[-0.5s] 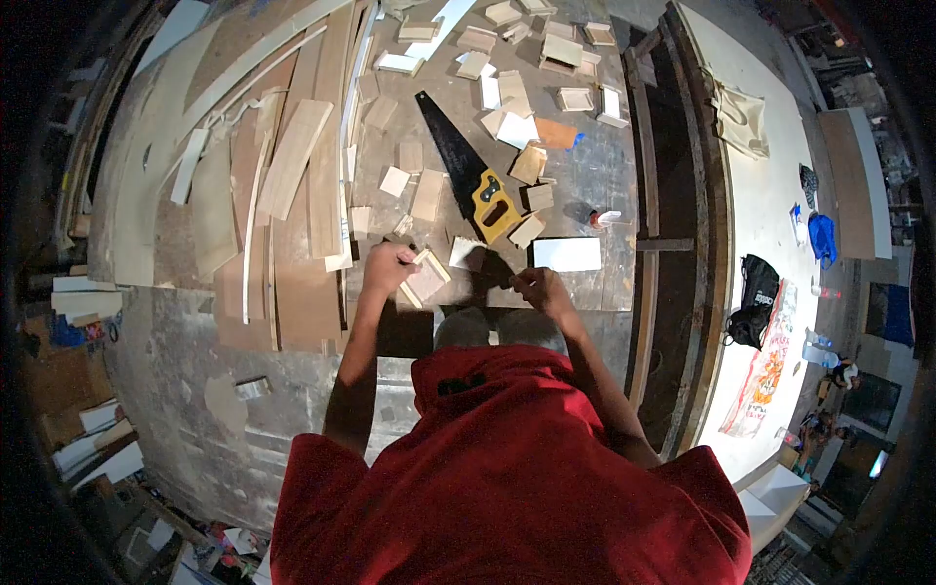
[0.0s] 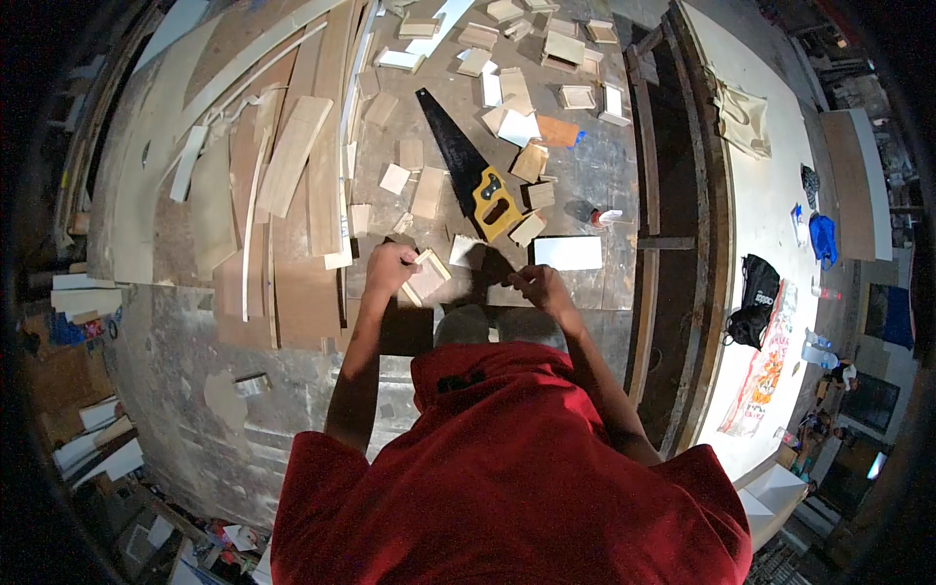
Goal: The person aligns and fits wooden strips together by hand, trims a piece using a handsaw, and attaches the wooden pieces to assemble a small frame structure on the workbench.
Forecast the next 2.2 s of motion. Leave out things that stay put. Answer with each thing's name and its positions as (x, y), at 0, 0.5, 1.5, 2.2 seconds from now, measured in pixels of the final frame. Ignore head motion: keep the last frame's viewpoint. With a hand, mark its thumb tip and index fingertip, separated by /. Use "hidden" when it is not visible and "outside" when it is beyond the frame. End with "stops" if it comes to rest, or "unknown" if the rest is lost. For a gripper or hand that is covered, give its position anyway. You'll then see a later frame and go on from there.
left hand: (418, 268)/(414, 258) (419, 269)/(415, 259) (385, 285)/(385, 288) (395, 284)/(392, 281)
right hand: (513, 277)/(518, 282) (513, 277)/(516, 280) (437, 256)/(441, 251) (429, 252)/(434, 249)

